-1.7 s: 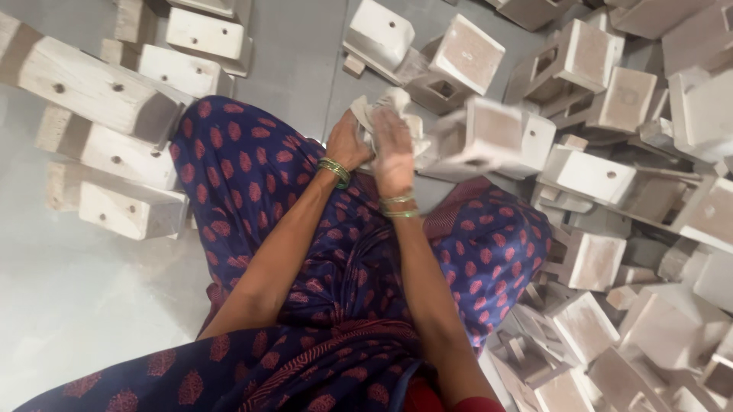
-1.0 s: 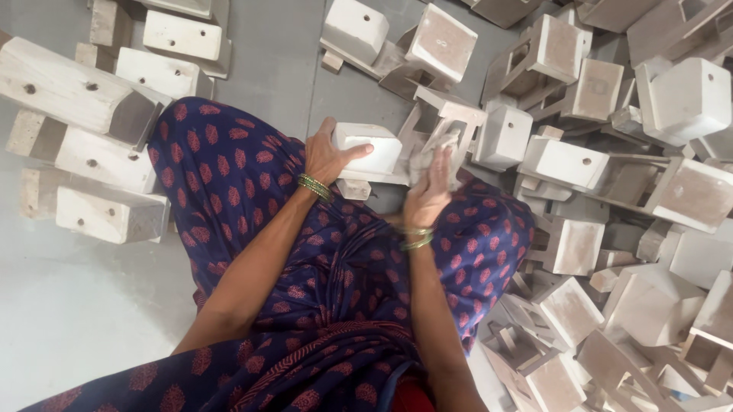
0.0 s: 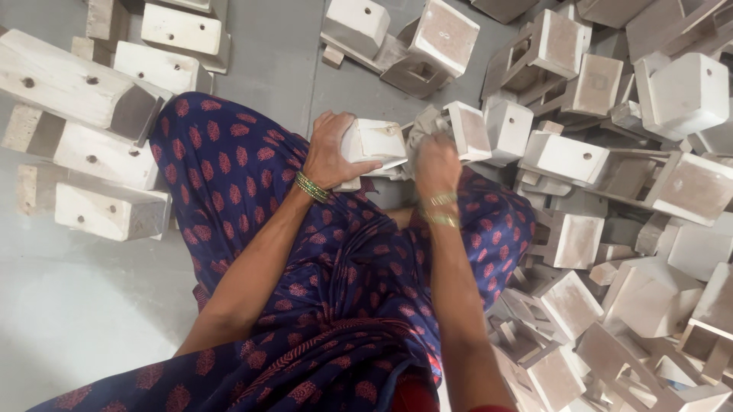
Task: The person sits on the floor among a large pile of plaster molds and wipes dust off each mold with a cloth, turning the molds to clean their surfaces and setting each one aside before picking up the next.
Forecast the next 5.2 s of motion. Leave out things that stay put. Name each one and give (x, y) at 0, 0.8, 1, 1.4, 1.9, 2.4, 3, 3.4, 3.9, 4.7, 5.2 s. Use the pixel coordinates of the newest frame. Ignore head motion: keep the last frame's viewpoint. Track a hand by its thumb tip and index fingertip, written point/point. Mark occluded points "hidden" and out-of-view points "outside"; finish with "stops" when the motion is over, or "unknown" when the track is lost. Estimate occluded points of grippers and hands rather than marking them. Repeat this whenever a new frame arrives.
crumpled off-white cloth: (428, 128) (424, 143) (424, 152) (420, 156) (412, 174) (406, 173) (411, 160) (409, 170) (411, 127) (355, 116) (433, 157)
left hand: (377, 167)/(356, 124) (382, 170)/(362, 126) (383, 173)/(364, 130) (381, 172)/(361, 128) (381, 176)/(370, 133) (371, 169)/(357, 123) (370, 168)/(361, 122) (372, 169)/(362, 123) (370, 163)/(360, 116) (359, 148)/(354, 121) (357, 153)/(346, 120)
right hand: (424, 148)/(424, 146) (425, 140)/(426, 136) (427, 143)/(430, 137) (426, 149)/(427, 144) (411, 146)/(403, 140) (409, 145)/(406, 141) (407, 161)/(412, 157) (408, 165)/(414, 154) (411, 134)/(412, 122) (360, 145)/(362, 123) (433, 163)/(449, 157)

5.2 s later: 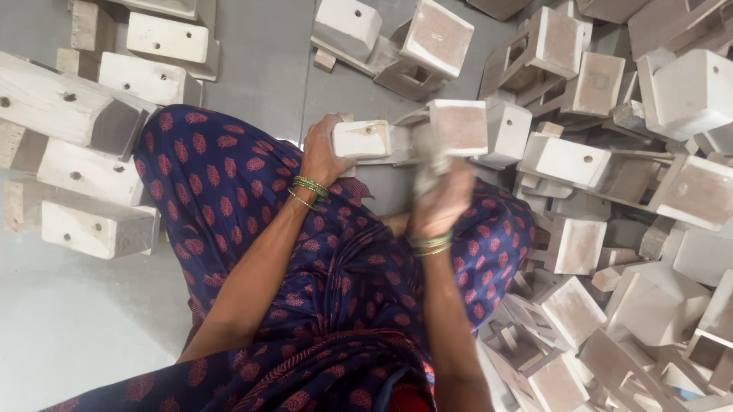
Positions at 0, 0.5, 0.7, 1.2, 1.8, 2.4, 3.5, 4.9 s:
white and brown engine-shaped mold: (408, 135) (406, 138) (399, 143) (648, 85) (648, 72) (643, 82) (652, 75) (652, 75)
white and brown engine-shaped mold: (391, 45) (391, 45) (391, 45) (391, 45) (391, 45) (391, 45) (391, 45) (401, 122)
crumpled off-white cloth: (429, 160) (445, 120) (440, 135) (662, 138) (669, 85) (703, 81) (527, 65) (442, 96)
left hand: (353, 157)/(341, 124) (347, 155)/(342, 121) (338, 152)/(330, 111) (352, 142)/(319, 95) (348, 141)/(322, 103) (347, 140)/(323, 103) (358, 146)/(340, 115) (351, 153)/(352, 98)
right hand: (430, 166)/(446, 160) (438, 162)/(448, 93) (442, 152)/(443, 103) (649, 134)/outside (650, 74)/(730, 53) (643, 123)/(711, 74) (520, 79)/(533, 58) (408, 109)/(435, 75)

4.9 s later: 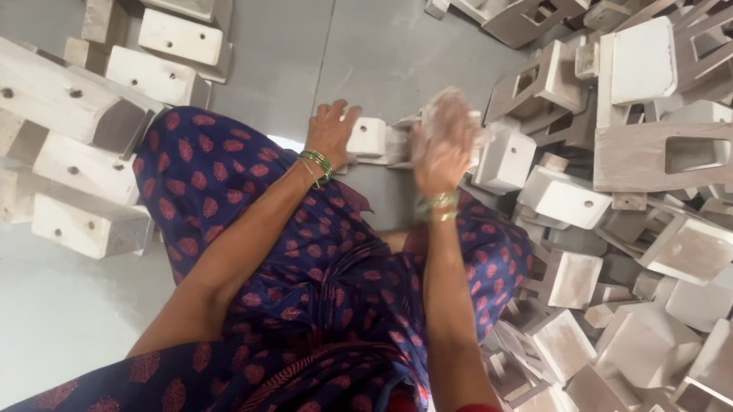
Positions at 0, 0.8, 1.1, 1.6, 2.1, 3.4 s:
white and brown engine-shaped mold: (407, 140) (409, 139) (408, 139) (408, 139) (411, 127) (401, 124)
crumpled off-white cloth: (449, 117) (478, 163) (436, 120) (489, 148) (481, 180) (417, 115)
left hand: (353, 164)/(359, 110) (347, 152)/(353, 116) (346, 149)/(354, 113) (348, 153)/(353, 114) (368, 158)/(351, 122) (373, 156)/(354, 134)
right hand: (414, 126)/(444, 96) (473, 154)/(468, 142) (416, 129)/(427, 102) (498, 136)/(506, 121) (501, 175)/(509, 166) (426, 122)/(428, 103)

